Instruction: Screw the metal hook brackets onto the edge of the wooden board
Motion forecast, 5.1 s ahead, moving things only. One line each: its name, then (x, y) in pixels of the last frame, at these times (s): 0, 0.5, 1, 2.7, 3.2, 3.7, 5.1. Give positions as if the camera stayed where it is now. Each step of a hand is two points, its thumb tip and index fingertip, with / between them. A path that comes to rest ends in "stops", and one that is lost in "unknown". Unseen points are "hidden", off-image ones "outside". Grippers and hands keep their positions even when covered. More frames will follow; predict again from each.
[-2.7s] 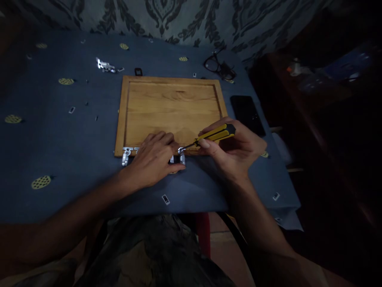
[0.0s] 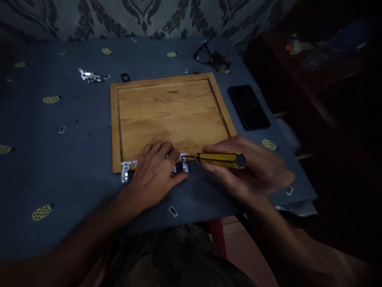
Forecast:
yellow and black screwdriver: (218, 159) hidden hidden (228, 161) (230, 164) (232, 166) (226, 166)
left hand: (183, 171)/(178, 159) (184, 171)/(179, 159) (184, 170)/(179, 159) (183, 171)/(178, 160) (183, 170)/(178, 161) (183, 170)/(178, 161) (109, 180)/(116, 172)

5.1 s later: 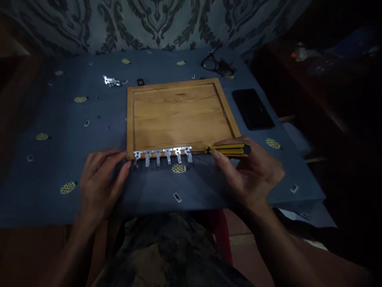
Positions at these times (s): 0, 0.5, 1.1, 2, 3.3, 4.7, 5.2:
small dark screw: (108, 128) (108, 128) hidden hidden hidden hidden (187, 147)
left hand: (125, 160)/(131, 155) (117, 168)/(121, 164) (109, 127)/(105, 121) (111, 127)/(105, 120) (182, 144)/(185, 147) (185, 150)/(190, 154) (183, 148)/(186, 150)
right hand: (210, 147)/(213, 149) (213, 148)/(215, 148) (211, 153)/(213, 150) (218, 146)/(216, 153) (210, 147)/(213, 149) (211, 151)/(213, 148) (212, 151)/(214, 149)

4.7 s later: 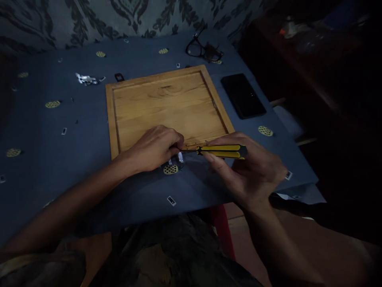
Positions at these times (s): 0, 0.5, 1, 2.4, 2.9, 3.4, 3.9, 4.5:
yellow and black screwdriver: (217, 150) (217, 151) (217, 152) (215, 142) (215, 142) (217, 143) (219, 143) (210, 140)
left hand: (176, 150)/(181, 153) (172, 148)/(176, 150) (184, 167)/(173, 151) (183, 163)/(174, 152) stops
right hand: (200, 152)/(201, 150) (201, 153)/(202, 151) (201, 152)/(203, 151) (203, 143)/(205, 139) (202, 143)/(205, 141) (204, 142)/(206, 141) (204, 142)/(206, 141) (198, 141)/(200, 143)

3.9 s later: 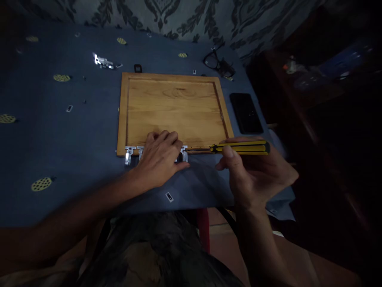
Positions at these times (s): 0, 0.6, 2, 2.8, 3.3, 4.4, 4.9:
yellow and black screwdriver: (233, 147) (224, 144) (235, 147) (230, 148) (230, 148) (226, 145) (217, 138)
right hand: (218, 145)/(220, 144) (212, 142)/(213, 145) (221, 145)/(223, 144) (217, 145)/(219, 145) (218, 146)/(220, 143) (211, 143)/(216, 141) (206, 142)/(209, 132)

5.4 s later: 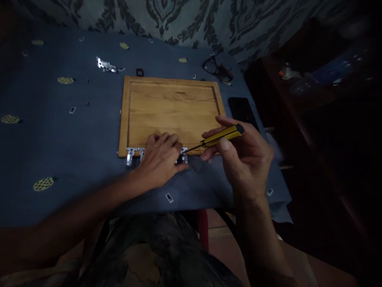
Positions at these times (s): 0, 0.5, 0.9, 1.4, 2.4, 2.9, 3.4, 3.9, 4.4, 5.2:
yellow and black screwdriver: (217, 138) (216, 142) (227, 147) (227, 144) (222, 145) (217, 147) (215, 146) (232, 146) (224, 145) (217, 146)
right hand: (215, 139)/(216, 122) (207, 145)/(213, 133) (222, 147)/(227, 139) (221, 145)/(229, 138) (215, 147)/(224, 135) (208, 146)/(212, 140) (204, 149)/(211, 141) (225, 146)/(233, 140) (216, 146)/(224, 138) (205, 146)/(216, 147)

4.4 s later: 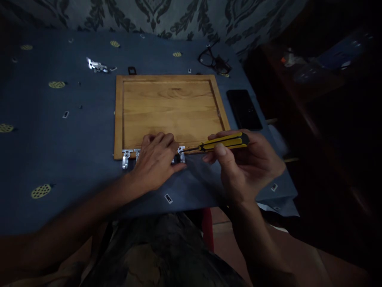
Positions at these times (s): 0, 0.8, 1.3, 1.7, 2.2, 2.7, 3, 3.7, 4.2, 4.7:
yellow and black screwdriver: (219, 143) (212, 145) (220, 145) (219, 144) (219, 138) (214, 140) (214, 145) (214, 146) (213, 148) (252, 150)
right hand: (210, 144)/(219, 135) (199, 146)/(211, 145) (209, 142)/(220, 143) (208, 141)/(216, 143) (210, 137)/(216, 136) (201, 138)/(212, 140) (201, 145)/(208, 139) (197, 147)/(206, 144) (201, 152)/(201, 143) (195, 159)/(205, 148)

